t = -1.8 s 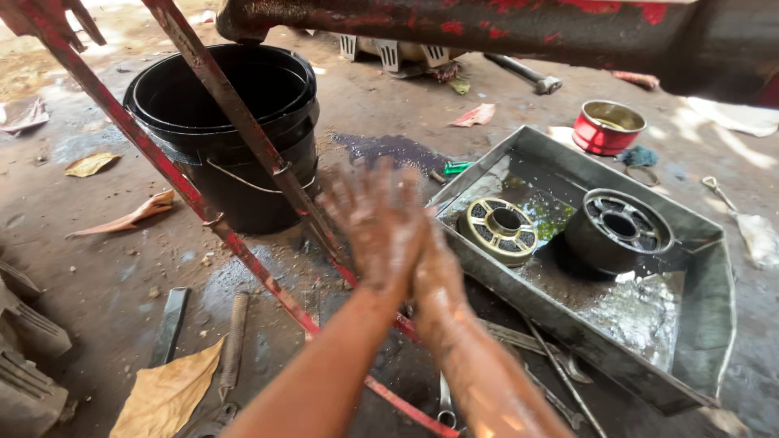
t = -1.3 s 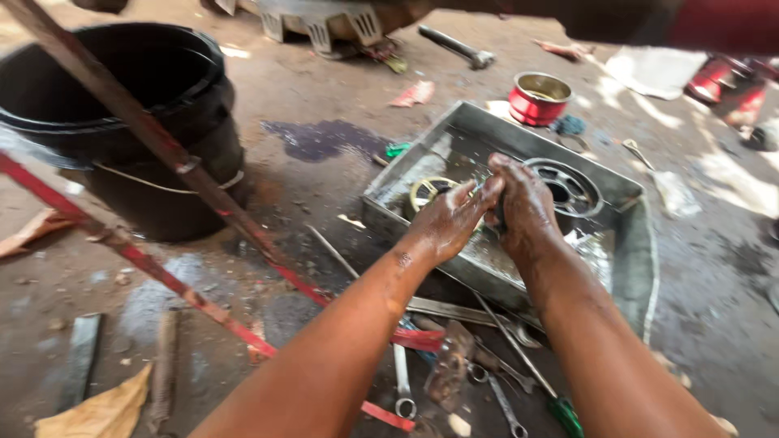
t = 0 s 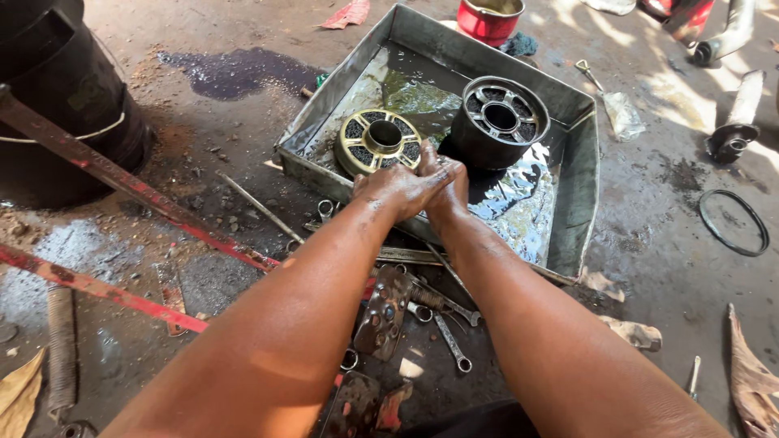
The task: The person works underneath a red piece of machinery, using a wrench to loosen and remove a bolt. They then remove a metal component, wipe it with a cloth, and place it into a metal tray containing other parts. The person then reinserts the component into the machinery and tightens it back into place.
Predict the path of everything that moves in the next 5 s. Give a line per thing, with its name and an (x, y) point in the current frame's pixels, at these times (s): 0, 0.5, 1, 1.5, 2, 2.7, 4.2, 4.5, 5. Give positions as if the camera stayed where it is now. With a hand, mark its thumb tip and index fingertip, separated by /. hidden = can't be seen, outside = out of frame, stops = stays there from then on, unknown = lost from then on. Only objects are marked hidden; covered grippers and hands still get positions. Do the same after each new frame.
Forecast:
black oily rag: hidden (437, 181) (426, 181) (420, 181) (414, 201) (383, 187) (379, 188) (374, 193) (354, 201)
square metal tray: (444, 146) (442, 133) (442, 120) (439, 131) (436, 138) stops
left hand: (456, 171)/(408, 182) (423, 213)/(418, 215) (429, 216)/(415, 225) (406, 206)/(389, 209) (392, 214)/(387, 189) (379, 202)/(369, 183) (383, 173)/(370, 180) (374, 151)/(354, 163) (370, 145)/(362, 175)
right hand: (423, 142)/(414, 173) (436, 156)/(446, 172) (430, 192)/(437, 170) (424, 201)/(430, 174) (426, 177)/(433, 167) (385, 188)/(391, 175) (383, 208)/(386, 177) (379, 176)/(385, 168) (359, 200)/(355, 181)

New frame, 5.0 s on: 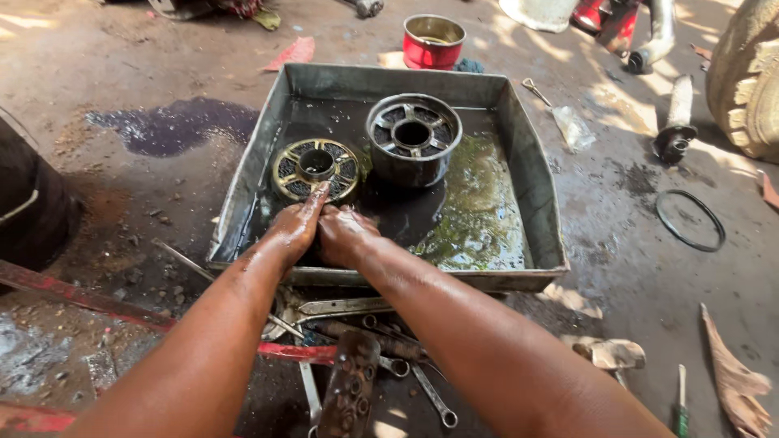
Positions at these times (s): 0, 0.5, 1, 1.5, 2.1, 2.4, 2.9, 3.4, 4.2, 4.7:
black oily rag: (316, 243) (358, 197) (383, 160) (399, 182) (376, 189) (381, 189) (333, 195) (367, 173) (371, 154) (377, 145)
left hand: (324, 187)/(322, 215) (350, 199)/(335, 203) (417, 170)/(392, 166) (354, 187)/(328, 197) (344, 175)/(333, 204) (351, 181)/(345, 215) (339, 197)/(333, 189) (362, 183)/(309, 151) (345, 173)/(344, 195) (345, 174)/(345, 192)
right hand: (322, 241)/(316, 221) (376, 161)/(365, 161) (384, 147)/(369, 148) (398, 144)/(388, 144) (368, 166)/(366, 188) (380, 159)/(373, 187) (338, 168)/(329, 174) (367, 125)/(356, 152) (372, 110)/(371, 147) (380, 109)/(368, 122)

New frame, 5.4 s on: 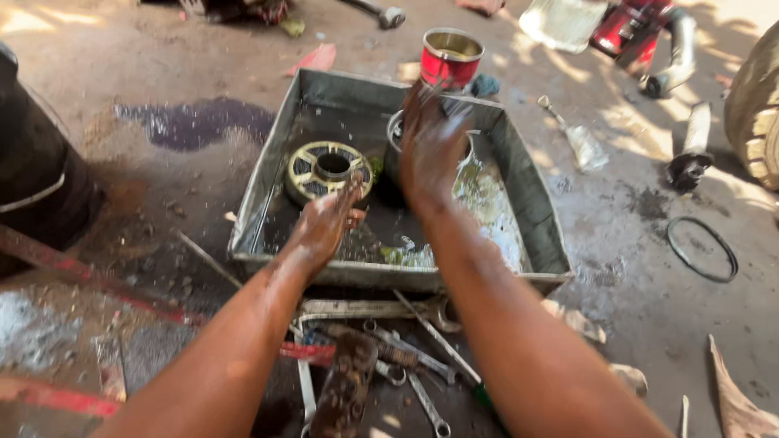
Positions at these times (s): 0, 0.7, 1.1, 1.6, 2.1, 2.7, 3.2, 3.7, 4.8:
black oily rag: (448, 112) (290, 191) outside outside outside outside outside outside outside
long red metal pipe: hidden outside outside outside outside outside (324, 5) (488, 20) (490, 31)
left hand: (352, 178)/(358, 193) (289, 207)/(278, 197) outside outside unknown
right hand: (405, 141)/(392, 152) (314, 188)/(308, 181) (38, 132)/(96, 149) unknown

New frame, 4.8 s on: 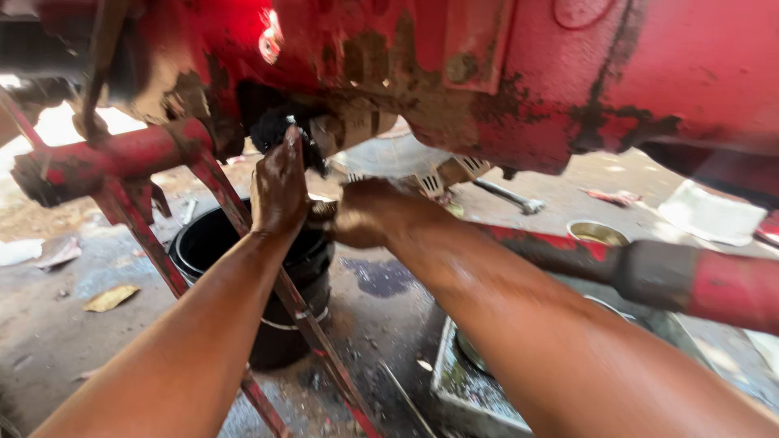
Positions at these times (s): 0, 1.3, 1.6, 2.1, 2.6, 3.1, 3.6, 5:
black oily rag: (285, 134) (283, 156) (265, 198) (248, 229) (290, 215) (296, 232) (284, 227) (456, 209)
long red metal pipe: (657, 275) (662, 273) (626, 278) (528, 255) (649, 270) (650, 271) (627, 250) (612, 226)
left hand: (300, 139)/(299, 157) (300, 165)/(292, 167) (257, 195)/(239, 182) (209, 228)/(210, 225) (297, 197)/(286, 200) (299, 201)/(292, 224) (229, 175)/(256, 185) (361, 218)/(352, 199)
right hand: (322, 242)/(350, 221) (344, 237)/(352, 236) (339, 244)/(351, 244) (325, 237)/(344, 227) (325, 238)/(343, 229) (324, 250)/(344, 233) (304, 232)/(315, 159) (437, 203)/(463, 189)

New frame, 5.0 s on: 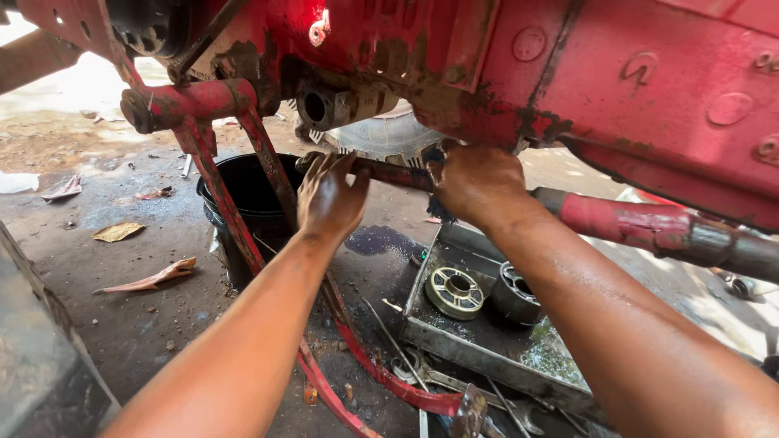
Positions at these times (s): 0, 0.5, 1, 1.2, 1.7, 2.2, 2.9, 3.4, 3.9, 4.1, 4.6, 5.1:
black oily rag: (437, 176) (403, 176) (428, 182) (400, 174) (405, 187) (367, 178) (381, 173) (364, 180) (386, 187) (351, 170) (365, 189) (337, 181)
long red metal pipe: (548, 206) (532, 209) (547, 212) (537, 210) (541, 212) (533, 212) (536, 212) (539, 215) (528, 211) stops
left hand: (366, 177)/(358, 163) (398, 186)/(373, 187) (374, 190)/(371, 188) (383, 173)/(377, 171) (420, 174)/(412, 160) (380, 176)/(378, 169) (388, 167)/(398, 165) (361, 171)/(360, 172) (372, 176)/(374, 168) (351, 165)/(344, 164) (368, 168)/(359, 168) (334, 167)/(326, 167)
right hand: (425, 170)/(444, 164) (405, 185)/(421, 172) (426, 206)/(452, 183) (392, 196)/(420, 178) (434, 221)/(462, 207) (425, 217)/(455, 195) (425, 222)/(454, 206) (427, 224)/(456, 209) (418, 217)/(437, 199) (414, 218)/(434, 188) (417, 225)/(436, 204) (415, 224)/(434, 203)

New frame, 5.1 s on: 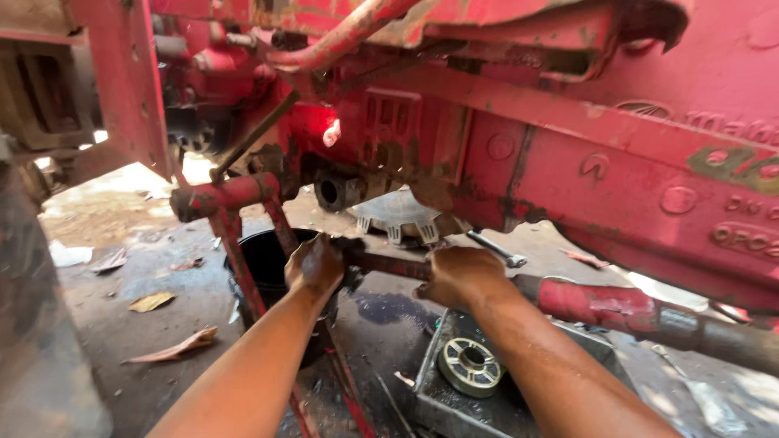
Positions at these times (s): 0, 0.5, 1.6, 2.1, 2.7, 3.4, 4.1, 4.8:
black oily rag: (348, 258) (399, 271) (361, 256) (366, 261) (368, 257) (345, 273) (304, 260) (295, 252)
long red metal pipe: (527, 291) (527, 290) (534, 291) (543, 296) (536, 296) (532, 301) stops
left hand: (345, 246)/(338, 245) (388, 259)/(391, 247) (357, 235)/(349, 236) (359, 250)/(357, 246) (360, 251)/(359, 250) (338, 256)/(336, 259) (287, 253)/(283, 249) (288, 245)/(285, 252)
right hand: (417, 303)/(436, 280) (420, 298)/(440, 276) (404, 291)/(425, 271) (385, 284)/(394, 278) (383, 286)/(398, 283) (380, 289)/(397, 288) (381, 285)/(397, 286) (375, 290)/(386, 278)

